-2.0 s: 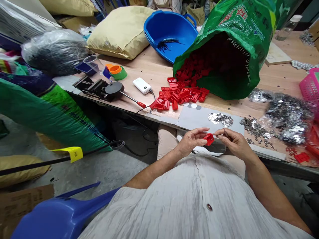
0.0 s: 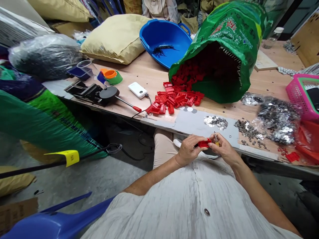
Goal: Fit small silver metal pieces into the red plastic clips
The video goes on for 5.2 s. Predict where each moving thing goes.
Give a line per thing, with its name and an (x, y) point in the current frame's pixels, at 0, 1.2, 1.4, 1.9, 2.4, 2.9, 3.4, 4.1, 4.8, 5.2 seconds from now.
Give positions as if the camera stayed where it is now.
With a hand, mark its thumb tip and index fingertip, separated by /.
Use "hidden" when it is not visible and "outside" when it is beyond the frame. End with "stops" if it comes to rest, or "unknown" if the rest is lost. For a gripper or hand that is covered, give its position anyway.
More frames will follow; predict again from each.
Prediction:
red plastic clip: (204, 143) (193, 133) (193, 133) (195, 134) (196, 135) stops
small metal pick tool: (216, 139) (215, 124) (215, 124) (217, 124) (218, 125) (216, 132) (212, 139) (213, 139) (211, 139) (210, 140)
left hand: (208, 149)/(209, 141) (195, 136)/(193, 130) (195, 136)/(193, 129) (197, 138)/(195, 131) (198, 139)/(197, 131) (198, 137)/(197, 126) (197, 135)/(198, 125) stops
right hand: (209, 142)/(211, 140) (211, 125)/(213, 126) (211, 125)/(213, 126) (213, 126)/(213, 124) (215, 127)/(212, 125) (209, 133)/(207, 131) (204, 139)/(202, 139) (204, 141)/(204, 140) (205, 140)/(201, 140) (205, 141)/(201, 141)

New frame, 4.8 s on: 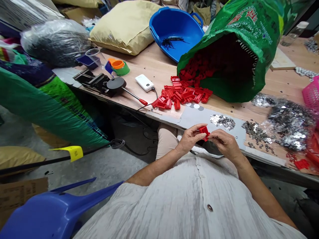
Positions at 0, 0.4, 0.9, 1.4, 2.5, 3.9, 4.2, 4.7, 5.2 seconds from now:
red plastic clip: (204, 133) (204, 132) (201, 131) (204, 129) (203, 129) (207, 135) (206, 136) (206, 138) (200, 145)
small metal pick tool: (218, 139) (217, 140) (218, 136) (216, 136) (213, 135) hidden hidden hidden (229, 131)
left hand: (207, 135)/(208, 126) (206, 134)/(207, 125) (207, 137)/(204, 128) (207, 135)/(210, 127) (206, 134)/(209, 128) (205, 129)/(206, 132) (204, 130)/(206, 133) (203, 132)/(204, 134) (200, 141)/(200, 142)
right hand: (211, 139)/(207, 138) (211, 140)/(207, 139) (216, 136)/(211, 132) (212, 135)/(209, 133) (211, 135)/(208, 135) (212, 138)/(207, 132) (212, 140)/(207, 133) (212, 136)/(205, 136) (224, 130)/(222, 127)

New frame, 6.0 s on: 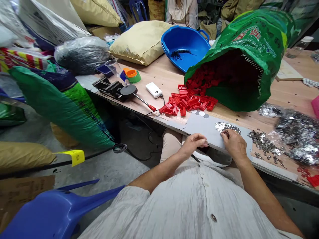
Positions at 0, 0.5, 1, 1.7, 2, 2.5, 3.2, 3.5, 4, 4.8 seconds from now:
red plastic clip: hidden hidden (191, 117) (207, 143) (212, 143) (216, 145) (215, 146) (214, 147) (213, 147) (215, 153)
small metal pick tool: (226, 133) (229, 135) (227, 135) (258, 143) (272, 157) (276, 157) (233, 149) (228, 150) stops
left hand: (206, 139)/(205, 140) (188, 119)/(188, 114) (194, 119)/(190, 116) (207, 140)/(203, 139) (212, 143)/(207, 136) (217, 150)/(212, 136) (219, 152)/(218, 145) (217, 150)/(219, 146) (216, 150)/(218, 147) (221, 157)/(223, 151)
right hand: (223, 134)/(223, 134) (224, 135)/(225, 134) (224, 134)/(223, 133) (251, 141)/(248, 140) (265, 155)/(262, 151) (268, 154)/(267, 153) (225, 147)/(225, 147) (222, 149)/(220, 147) (224, 149)/(219, 148) (219, 149)/(226, 151)

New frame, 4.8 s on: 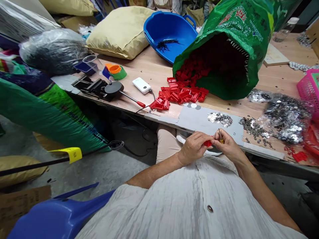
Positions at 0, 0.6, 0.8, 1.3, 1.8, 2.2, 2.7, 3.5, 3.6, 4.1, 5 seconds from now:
red plastic clip: (207, 143) (207, 138) (207, 140) (207, 142) (200, 135) (197, 133) (196, 133) (197, 134) (197, 134) (197, 135) (197, 129)
small metal pick tool: (221, 137) (222, 137) (219, 138) (219, 137) (220, 125) (212, 115) (211, 115) (215, 118) (216, 121) (215, 127) (212, 134)
left hand: (213, 147)/(214, 140) (213, 144)/(210, 136) (213, 146)/(211, 138) (212, 149)/(210, 139) (203, 139)/(199, 132) (200, 137)/(196, 130) (200, 136)/(196, 131) (196, 134)/(197, 126) (197, 134)/(197, 126) (198, 133)/(197, 125) (198, 129)/(199, 121)
right hand: (211, 139)/(218, 140) (214, 139)/(217, 139) (212, 140)/(214, 139) (212, 142)/(213, 139) (214, 125)/(213, 125) (209, 117)/(210, 117) (208, 117)/(210, 117) (211, 119)/(211, 120) (210, 120)/(210, 121) (209, 127)/(207, 126) (203, 136)/(201, 136)

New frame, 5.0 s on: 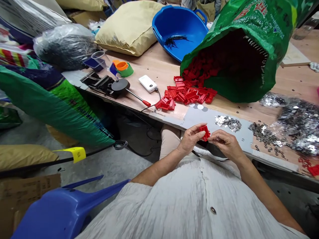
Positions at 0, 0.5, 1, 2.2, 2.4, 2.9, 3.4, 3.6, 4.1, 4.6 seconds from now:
red plastic clip: (204, 133) (207, 132) (207, 127) (206, 128) (206, 130) (209, 136) (210, 138) (209, 141) hidden hidden
small metal pick tool: (220, 140) (223, 136) (221, 135) (219, 133) (221, 135) hidden hidden hidden (273, 148) (266, 147)
left hand: (206, 133)/(207, 125) (209, 135)/(208, 126) (211, 133)/(214, 125) (210, 133)/(212, 127) (212, 135)/(212, 128) (208, 130)/(204, 135) (208, 132)/(210, 136) (207, 136)/(206, 138) (204, 142)/(201, 138) (195, 123)/(194, 123)
right hand: (210, 141)/(208, 140) (216, 137)/(213, 130) (217, 134)/(213, 132) (217, 133)/(213, 132) (219, 136)/(216, 133) (215, 141)/(209, 133) (218, 139)/(209, 137) (218, 141)/(211, 137) (263, 145)/(260, 144) (258, 146)/(257, 146)

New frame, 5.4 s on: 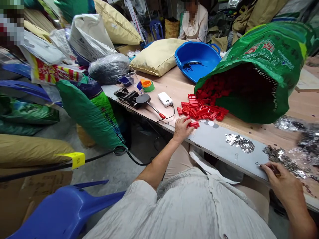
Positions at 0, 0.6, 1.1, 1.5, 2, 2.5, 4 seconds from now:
red plastic clip: hidden hidden hidden hidden hidden (210, 155) (227, 168)
small metal pick tool: (274, 170) (274, 169) (273, 168) (274, 169) (274, 167) (275, 169) (249, 169)
left hand: (194, 127)/(192, 122) (201, 110)/(196, 100) (208, 117)/(204, 111) (208, 122)/(207, 116) (209, 120)/(207, 117) (217, 153)/(217, 151) (227, 160)/(230, 162)
right hand: (262, 167)/(265, 166) (264, 166)/(267, 166) (264, 165)/(268, 165) (266, 164)/(269, 165) (266, 165)/(270, 164) (268, 164)/(271, 162) (240, 168)/(237, 164)

